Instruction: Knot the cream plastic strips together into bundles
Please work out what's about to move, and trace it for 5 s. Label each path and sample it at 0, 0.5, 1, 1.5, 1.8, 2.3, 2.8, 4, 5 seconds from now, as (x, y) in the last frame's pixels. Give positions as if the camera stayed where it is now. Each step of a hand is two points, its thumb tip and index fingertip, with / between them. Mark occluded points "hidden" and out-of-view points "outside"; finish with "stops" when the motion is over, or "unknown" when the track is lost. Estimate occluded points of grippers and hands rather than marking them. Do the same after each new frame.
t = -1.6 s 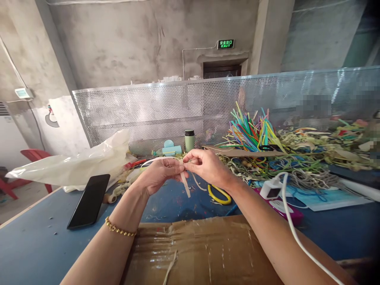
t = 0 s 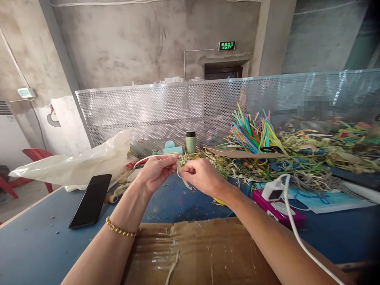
bundle of cream plastic strips: (179, 164) (179, 163) (184, 166) (185, 167) (185, 164) (185, 163) (184, 163) (186, 161) (189, 160)
left hand: (181, 156)/(181, 158) (180, 155)/(178, 161) (188, 164)/(188, 167) (188, 166)/(189, 169) (186, 161)/(187, 166) (185, 158)/(185, 163) (189, 156)/(185, 159) (189, 153)/(188, 156) (194, 156)/(194, 166)
right hand: (185, 172)/(191, 180) (186, 176)/(190, 183) (185, 160)/(185, 161) (187, 161)/(186, 164) (188, 159)/(189, 164) (188, 157)/(190, 162) (186, 158)/(187, 161) (187, 155)/(190, 158) (190, 152)/(191, 157)

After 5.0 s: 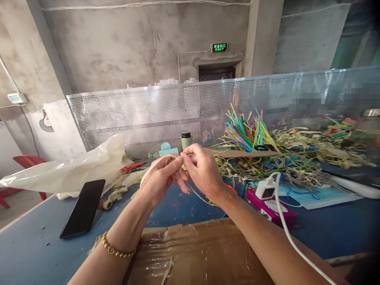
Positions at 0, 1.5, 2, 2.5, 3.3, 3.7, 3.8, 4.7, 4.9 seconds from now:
left hand: (186, 158)/(186, 168) (180, 164)/(182, 167) (181, 161)/(183, 166) (185, 165)/(188, 170) (185, 163)/(188, 171) (187, 166)/(191, 172) (186, 165)/(191, 171) (185, 168)/(189, 176) (184, 166)/(189, 171)
right hand: (182, 154)/(184, 158) (182, 155)/(178, 157) (183, 154)/(182, 152) (185, 153)/(184, 150) (185, 152)/(185, 150) (186, 152)/(185, 150) (186, 152)/(185, 150) (185, 158)/(184, 165) (187, 154)/(185, 159)

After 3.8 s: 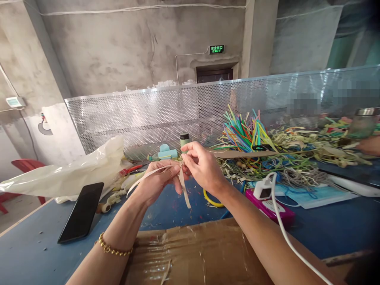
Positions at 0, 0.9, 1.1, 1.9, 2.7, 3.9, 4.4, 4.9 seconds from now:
bundle of cream plastic strips: (180, 167) (181, 170) (180, 168) (179, 173) (177, 168) (173, 166) stops
left hand: (183, 167)/(188, 173) (183, 170)/(187, 177) (182, 168)/(187, 173) (186, 173)/(188, 181) (184, 170)/(184, 177) (179, 162)/(180, 163) (176, 160)/(176, 161) (177, 162)/(180, 161)
right hand: (183, 153)/(182, 152) (182, 160)/(182, 166) (184, 156)/(183, 160) (175, 166)/(178, 170) (180, 158)/(181, 162) (173, 163)/(178, 171) (171, 164)/(175, 170) (170, 165)/(173, 171)

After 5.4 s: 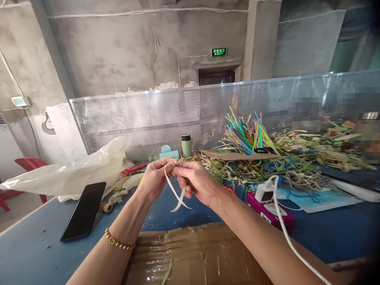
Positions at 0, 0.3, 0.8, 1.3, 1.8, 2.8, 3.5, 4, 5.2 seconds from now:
bundle of cream plastic strips: (173, 165) (176, 165) (176, 167) (174, 165) (173, 165) (177, 165) (177, 168) (178, 169) (181, 169)
left hand: (179, 162)/(179, 168) (177, 162)/(176, 164) (178, 163)/(180, 163) (176, 160)/(176, 167) (174, 160)/(177, 161) (178, 164)/(181, 161) (178, 162)/(180, 171) (179, 163)/(187, 172) (182, 166)/(188, 172)
right hand: (170, 167)/(174, 176) (180, 157)/(185, 167) (180, 163)/(180, 169) (187, 159)/(185, 164) (180, 160)/(185, 172) (185, 163)/(188, 170) (185, 163)/(186, 169) (181, 161)/(182, 173) (187, 159)/(185, 163)

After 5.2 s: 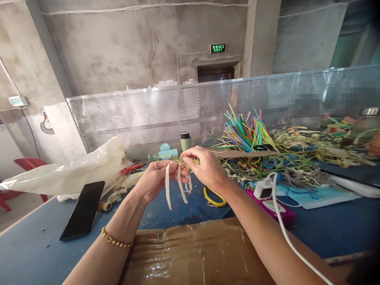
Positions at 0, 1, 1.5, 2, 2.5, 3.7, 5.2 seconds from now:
left hand: (180, 164)/(186, 170) (177, 158)/(175, 162) (175, 159)/(174, 161) (178, 160)/(182, 162) (179, 158)/(180, 161) (179, 161)/(178, 165) (177, 165)/(180, 169)
right hand: (186, 157)/(184, 161) (180, 158)/(186, 168) (174, 164)/(177, 174) (176, 157)/(184, 171) (174, 159)/(182, 171) (180, 164)/(182, 169) (181, 159)/(181, 161)

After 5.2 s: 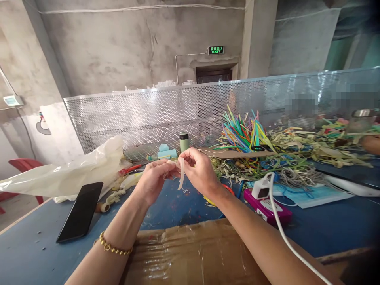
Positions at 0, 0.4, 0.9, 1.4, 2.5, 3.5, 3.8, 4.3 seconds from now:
bundle of cream plastic strips: (180, 166) (179, 167) (180, 168) (179, 168) (171, 169) (175, 171) (176, 172) (176, 175)
left hand: (176, 165)/(178, 170) (179, 162)/(179, 171) (178, 163)/(180, 171) (178, 165)/(178, 173) (173, 164)/(171, 169) (179, 172)/(177, 179) (182, 177)/(180, 184) (181, 179)/(178, 185)
right hand: (180, 160)/(180, 161) (180, 161)/(180, 162) (176, 161)/(179, 163) (182, 157)/(181, 164) (175, 165)/(176, 168) (176, 162)/(175, 168) (174, 164)/(177, 171) (174, 166)/(178, 173)

